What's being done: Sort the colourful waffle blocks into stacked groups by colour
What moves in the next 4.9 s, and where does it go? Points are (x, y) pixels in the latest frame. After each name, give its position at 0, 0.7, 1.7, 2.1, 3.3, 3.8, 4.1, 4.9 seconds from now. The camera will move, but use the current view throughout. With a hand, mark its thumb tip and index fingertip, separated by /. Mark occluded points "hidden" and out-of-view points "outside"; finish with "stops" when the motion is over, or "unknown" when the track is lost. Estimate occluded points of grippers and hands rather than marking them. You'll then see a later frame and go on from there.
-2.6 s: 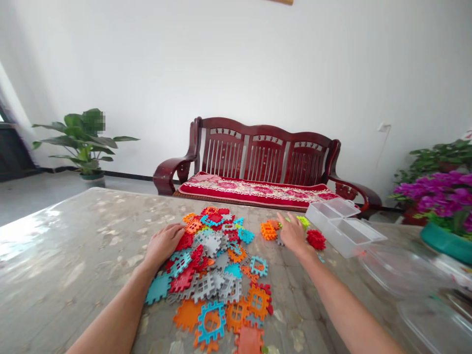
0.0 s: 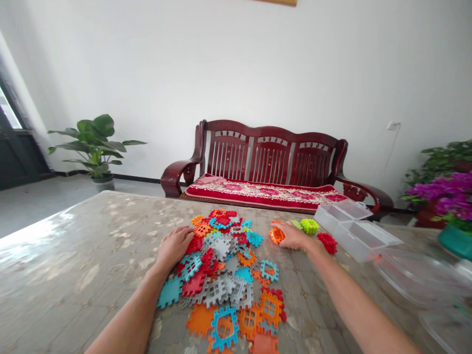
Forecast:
right hand: (282, 244)/(270, 226) (281, 241)/(272, 222) (267, 240)/(265, 227) (269, 238)/(267, 235) (279, 247)/(269, 231) (276, 247)/(267, 230) (277, 245)/(272, 221) (269, 237)/(270, 227)

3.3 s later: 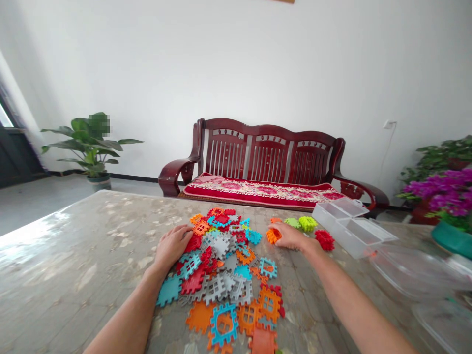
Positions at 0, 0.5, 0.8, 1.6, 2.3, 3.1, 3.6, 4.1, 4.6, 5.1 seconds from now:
right hand: (278, 245)/(267, 229) (275, 245)/(266, 228) (276, 242)/(270, 219) (268, 235)/(268, 225) (288, 250)/(285, 231) (304, 257)/(299, 240) (297, 258)/(288, 247) (300, 259)/(290, 244) (296, 256)/(285, 247) (268, 277)/(264, 254)

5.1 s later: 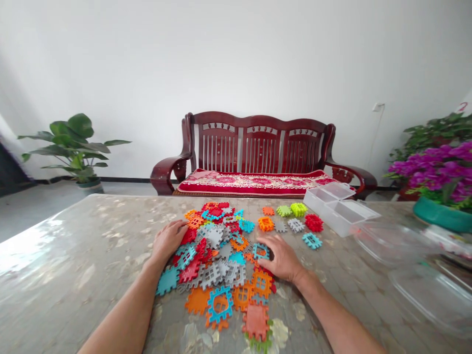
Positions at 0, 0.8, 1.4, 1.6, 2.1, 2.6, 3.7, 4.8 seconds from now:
light blue window waffle block: (261, 252) (308, 231) (312, 237) stops
red triangular waffle block: (271, 278) (271, 278) (271, 278) (271, 278) (271, 278) (271, 278) (271, 278) (273, 260)
right hand: (261, 260)/(257, 241) (306, 236)/(300, 217) (313, 241)/(313, 227) (309, 243)/(311, 230) (311, 243)/(312, 235) (308, 242)/(312, 234) (273, 291)/(264, 260) (268, 263)/(259, 253)

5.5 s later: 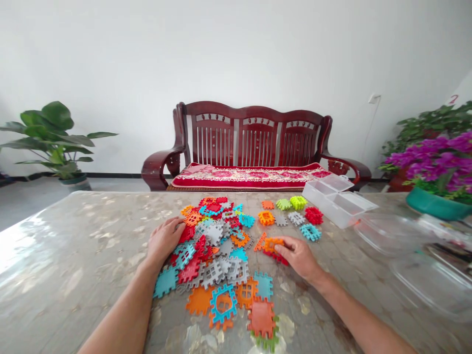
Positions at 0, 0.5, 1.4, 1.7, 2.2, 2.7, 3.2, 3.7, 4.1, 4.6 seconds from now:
orange window waffle block: (274, 245) (283, 236) (288, 237) (286, 233) (268, 213) (261, 218) (266, 215) stops
blue open-frame waffle block: hidden hidden hidden hidden hidden hidden (241, 218) (242, 231) (241, 234) (267, 228)
right hand: (276, 246)/(269, 242) (290, 239)/(287, 225) (287, 241)/(285, 227) (285, 235)/(286, 220) (269, 215)/(272, 202) (258, 219)/(253, 212) (249, 228)/(241, 220) (251, 228)/(244, 220) (243, 244)/(240, 224) (267, 236)/(267, 217)

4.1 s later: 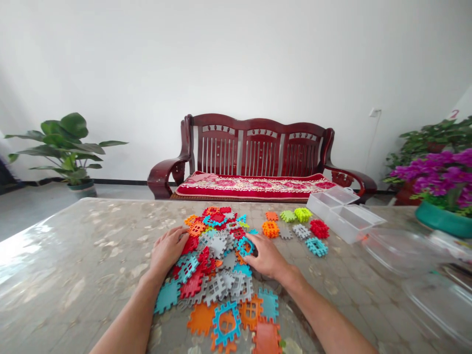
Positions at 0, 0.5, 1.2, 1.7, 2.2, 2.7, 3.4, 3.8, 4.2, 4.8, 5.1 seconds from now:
blue open-frame waffle block: (246, 247) (273, 241) (293, 247) (295, 248) stops
orange round-hole waffle block: (242, 257) (242, 257) (242, 257) (242, 257) (242, 257) (244, 257) (255, 247) (258, 254) (258, 253) (271, 226) (270, 226)
right hand: (247, 257)/(244, 235) (272, 249)/(272, 229) (293, 253)/(291, 243) (277, 254)/(272, 246) (249, 265)/(246, 246) (250, 266)/(249, 260) (266, 247)/(258, 244) (261, 253)/(260, 242) (259, 258)/(257, 241) (271, 226)/(278, 214) (271, 225)/(275, 216)

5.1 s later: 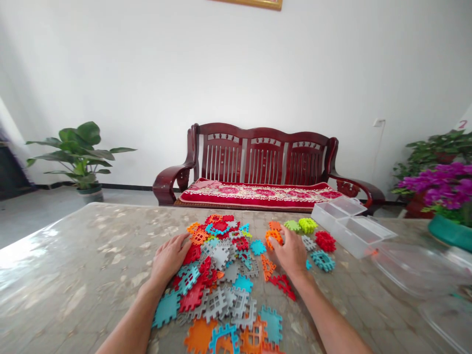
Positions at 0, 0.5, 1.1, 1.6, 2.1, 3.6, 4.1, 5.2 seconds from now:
left hand: (188, 241)/(190, 235) (201, 244)/(204, 234) (202, 235)/(206, 238) (206, 234)/(211, 228) (206, 236)/(210, 233) (199, 249)/(203, 246) (198, 249)/(202, 246) (197, 252)/(201, 246)
right hand: (274, 236)/(279, 226) (268, 259)/(262, 252) (281, 248)/(272, 255) (279, 247)/(272, 254) (281, 246)/(273, 253) (280, 244)/(274, 253) (279, 244)/(273, 253) (274, 248)/(268, 256)

